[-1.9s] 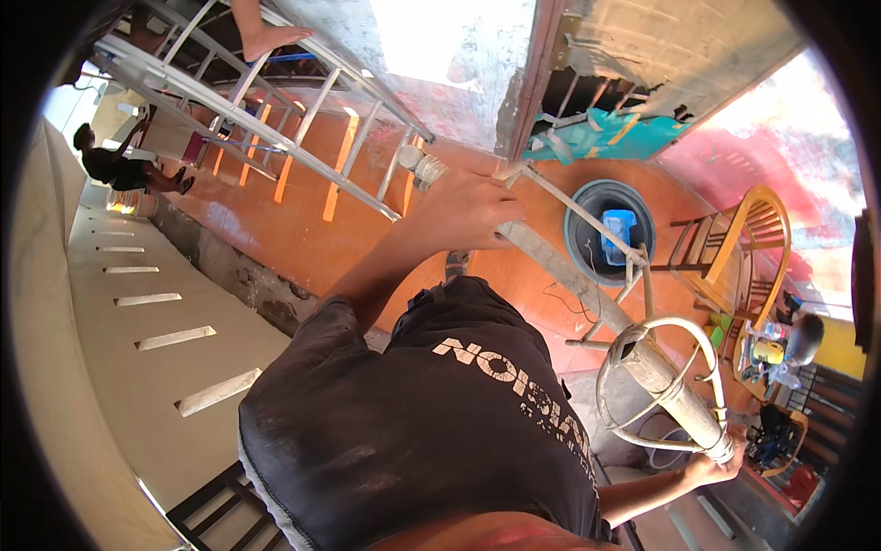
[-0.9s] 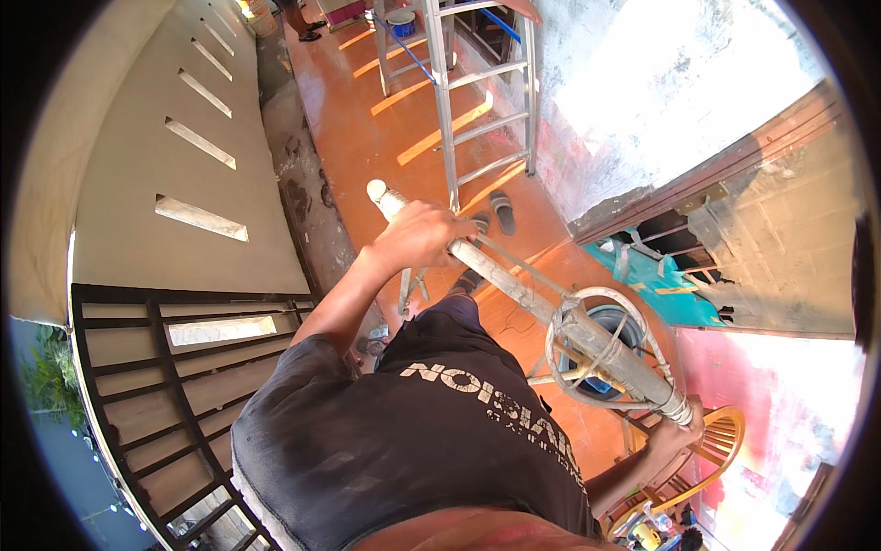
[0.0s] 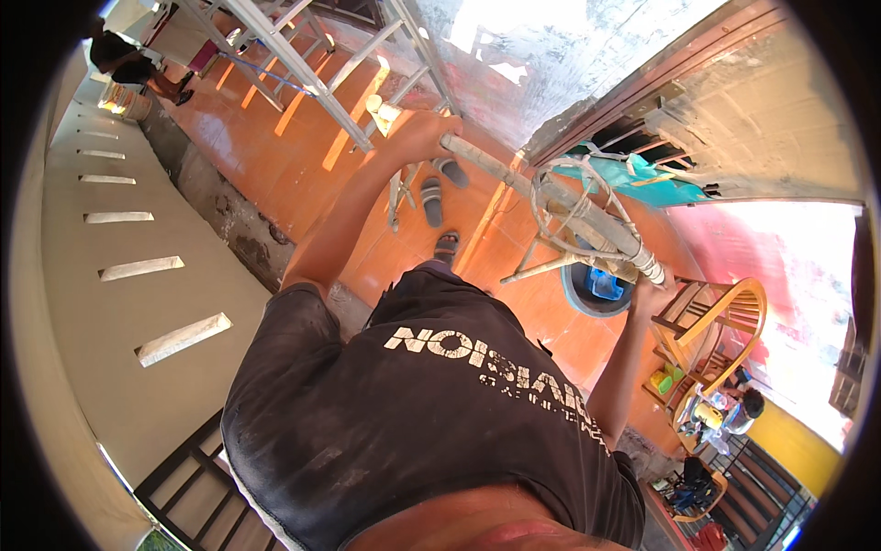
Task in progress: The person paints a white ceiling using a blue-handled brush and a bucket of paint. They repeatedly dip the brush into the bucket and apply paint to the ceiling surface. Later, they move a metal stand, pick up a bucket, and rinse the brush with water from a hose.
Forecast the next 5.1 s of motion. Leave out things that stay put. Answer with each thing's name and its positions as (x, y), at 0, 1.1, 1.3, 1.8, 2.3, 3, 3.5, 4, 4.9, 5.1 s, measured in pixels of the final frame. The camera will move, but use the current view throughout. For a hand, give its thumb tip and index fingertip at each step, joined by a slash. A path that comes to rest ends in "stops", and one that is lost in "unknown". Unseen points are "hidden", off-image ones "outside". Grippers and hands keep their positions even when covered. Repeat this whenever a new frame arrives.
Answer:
cream metal stand: (530, 190) (553, 176) (553, 176) (530, 211) (530, 208) (539, 141) stops
large grey plastic basin: (600, 282) (600, 282) (600, 282) (594, 265) (603, 263) (592, 352) (556, 370) (539, 343) (435, 188) (415, 175)
small blue plastic stool: (604, 284) (604, 284) (604, 284) (604, 284) (605, 269) (592, 349) (549, 359) (521, 336) (422, 245) (415, 240)
left hand: (448, 150)/(454, 134) (590, 105)/(600, 96) (636, 181)/(641, 165) (618, 139)/(601, 134) (617, 141)/(603, 139) (647, 186)/(649, 185) (554, 240)/(560, 237) (507, 317)/(523, 299) (418, 208)/(432, 189) (401, 188)/(410, 171)
right hand: (645, 261)/(649, 263) (499, 377)/(497, 380) (513, 361)/(513, 362) (575, 310)/(569, 321) (577, 302)/(574, 305) (568, 401)/(563, 403) (560, 428)/(558, 430) (563, 396)/(579, 389) (461, 251)/(468, 231) (443, 225)/(445, 208)

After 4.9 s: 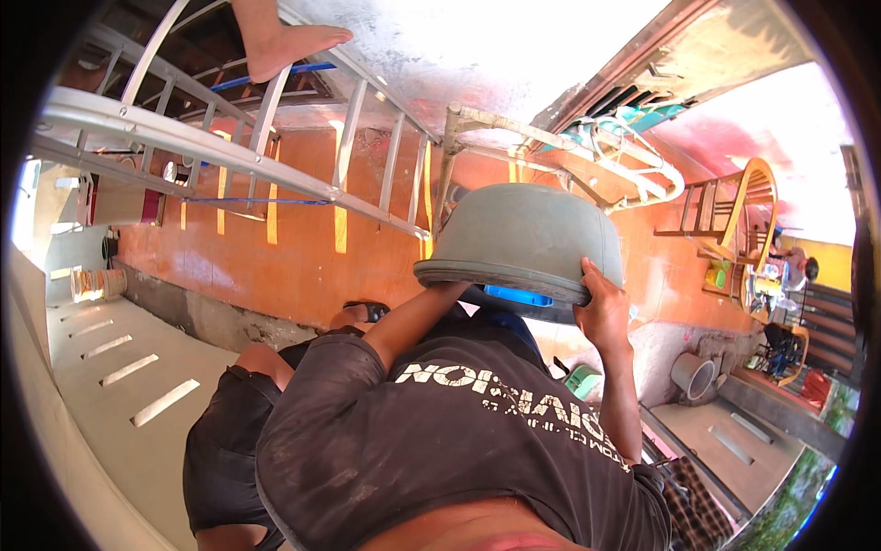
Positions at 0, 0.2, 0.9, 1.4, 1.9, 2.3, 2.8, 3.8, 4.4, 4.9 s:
large grey plastic basin: (520, 248) (492, 243) (407, 291) (298, 351) (200, 342) (162, 326) (136, 304) (166, 197) (185, 171) (205, 159)
small blue plastic stool: (516, 295) (506, 293) (450, 304) (351, 359) (250, 356) (168, 359) (144, 308) (171, 200) (193, 179) (213, 168)
left hand: (499, 266)/(499, 240) (471, 254)/(465, 232) (392, 317)/(388, 303) (304, 358)/(292, 346) (225, 346)/(227, 339) (182, 350)/(168, 356) (154, 299)/(142, 305) (131, 305)/(135, 306) (121, 290)/(123, 291) (190, 185)/(191, 187)
right hand: (586, 299)/(587, 281) (560, 285)/(561, 272) (435, 296)/(411, 288) (291, 358)/(269, 359) (181, 320)/(166, 318) (139, 300)/(130, 295) (119, 277)/(115, 270) (165, 178)/(162, 171) (200, 160)/(199, 153) (217, 145)/(215, 132)

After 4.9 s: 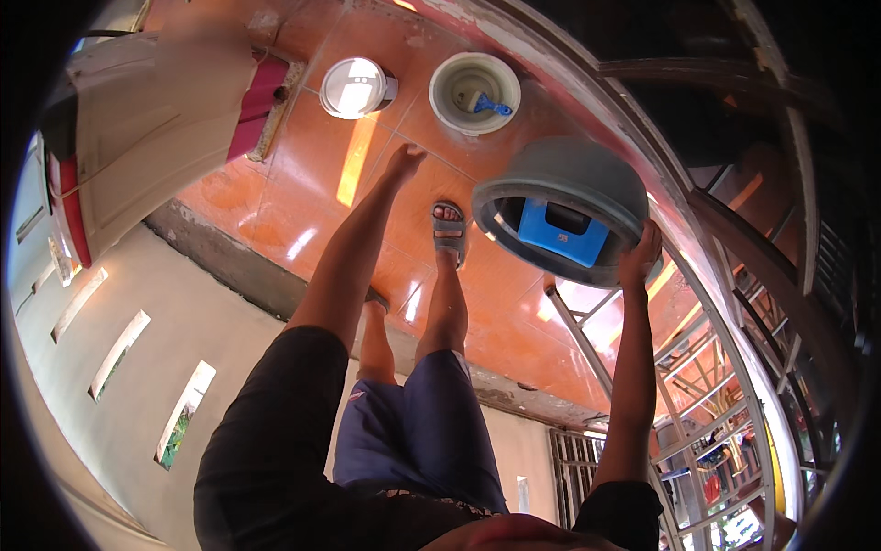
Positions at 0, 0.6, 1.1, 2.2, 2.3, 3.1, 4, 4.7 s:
large grey plastic basin: (567, 211) (573, 206) (573, 229) hidden hidden hidden hidden hidden
blue paint bucket with white inside: (474, 94) (463, 106) (297, 282) (178, 396) (167, 388) (71, 321) hidden hidden
blue-handled paintbrush: (487, 105) (478, 113) (320, 271) (179, 379) (166, 370) (71, 307) hidden hidden
left hand: (425, 155)/(414, 150) (441, 130)/(438, 134) (319, 308)/(317, 300) (221, 394)/(221, 389) (209, 386)/(209, 382) (101, 326)/(104, 322) (48, 231)/(50, 227) (41, 192)/(43, 188)
right hand: (629, 242)/(646, 218) (637, 223)/(661, 204) (575, 250)/(605, 217) (254, 233)/(261, 215) (237, 265)/(246, 245) (43, 255)/(44, 244) unknown

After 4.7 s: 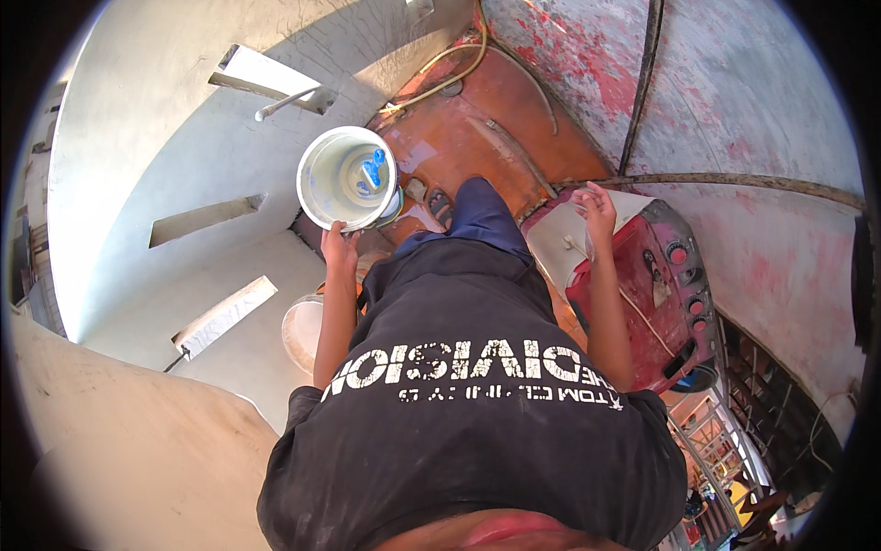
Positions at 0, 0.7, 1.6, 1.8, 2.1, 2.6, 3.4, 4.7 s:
blue paint bucket with white inside: (350, 179) (356, 170) (362, 151) (356, 141) (356, 147) (347, 167) (360, 249) (453, 262)
blue-handled paintbrush: (372, 169) (377, 133) (382, 104) (375, 94) (375, 103) (356, 116) (338, 207) (419, 251)
yellow water hose: (452, 80) (452, 80) (451, 41) (455, 45) (443, 38) (445, 26) (456, 68) (456, 68)
left hand: (343, 224)/(336, 217) (355, 205)/(346, 203) (370, 181)/(362, 182) (365, 171)/(358, 172) (369, 182)/(360, 179) (363, 199)/(355, 199) (394, 266)/(387, 272) (474, 255)/(476, 256)
right hand: (586, 194)/(587, 182) outside outside outside outside outside outside (401, 112)/(401, 110)

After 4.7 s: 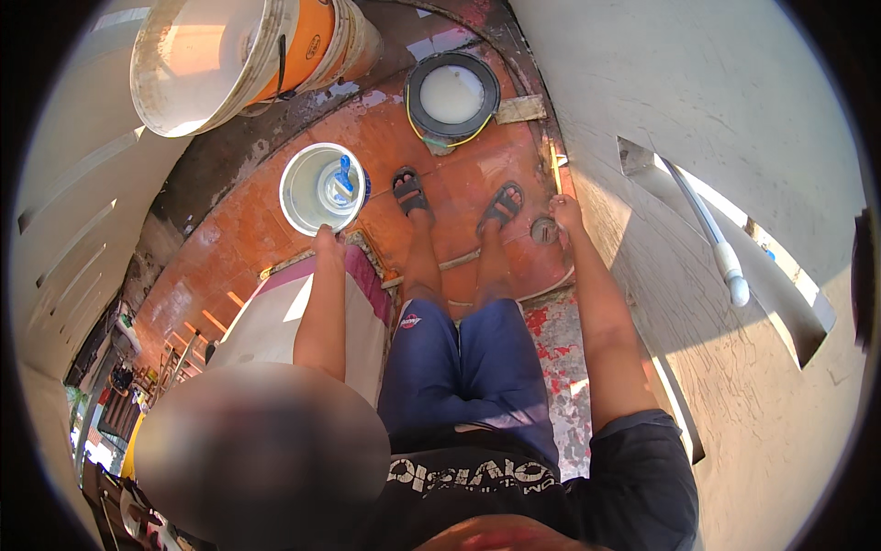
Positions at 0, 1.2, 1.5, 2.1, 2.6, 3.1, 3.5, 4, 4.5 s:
blue paint bucket with white inside: (324, 189) (328, 175) (334, 173) (340, 171) (348, 174) (454, 199) (510, 166) stops
blue-handled paintbrush: (341, 179) (342, 155) (344, 149) (358, 154) (370, 158) (469, 192) (520, 170) (520, 170) (512, 164)
yellow water hose: (559, 176) (559, 176) (559, 176) (563, 214) (520, 235) (560, 279) (521, 294) (506, 262) (503, 253)
left hand: (327, 222)/(326, 218) (338, 193)/(343, 186) (348, 192)/(359, 187) (369, 179)/(380, 178) (349, 203)/(344, 202) (435, 231)/(429, 224) (481, 189)/(475, 181) (483, 169)/(476, 166) (486, 163)/(488, 177)
right hand: (546, 198)/(549, 195) (467, 134)/(476, 132) (504, 144)/(514, 145) (554, 150)/(560, 149) (482, 191)/(483, 169) (469, 239)/(459, 221) (507, 217)/(505, 204) (495, 192)/(497, 181) (512, 171)/(514, 162)

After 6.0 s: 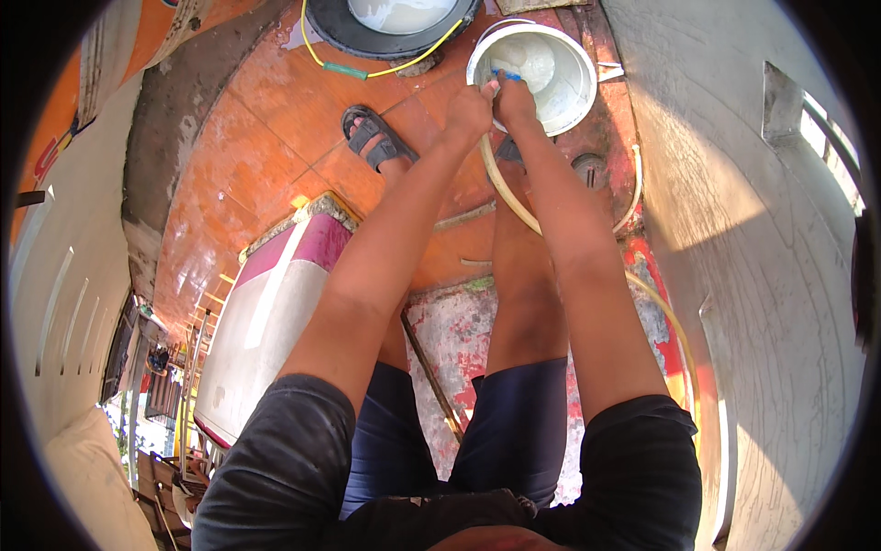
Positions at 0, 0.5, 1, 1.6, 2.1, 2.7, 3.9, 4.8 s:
blue-handled paintbrush: (508, 76) (535, 60) (500, 71) (533, 74) (531, 50) (539, 61) (516, 75) (527, 77)
yellow water hose: (512, 204) (524, 211) (517, 202) (517, 204) (523, 208) (529, 215) (525, 207) (545, 263)
left hand: (495, 80)/(489, 106) (494, 80)/(489, 104) (494, 79)/(489, 105) (497, 82)/(486, 102) (499, 80)/(488, 103) (498, 81)/(493, 106) (499, 83)/(495, 108) (575, 162)/(567, 160)
right hand: (501, 93)/(505, 75) (539, 72)/(540, 71) (500, 75)/(498, 64) (519, 91)/(529, 73) (534, 71)/(533, 61) (545, 79)/(544, 78) (508, 76)/(506, 77) (555, 78)/(538, 91)

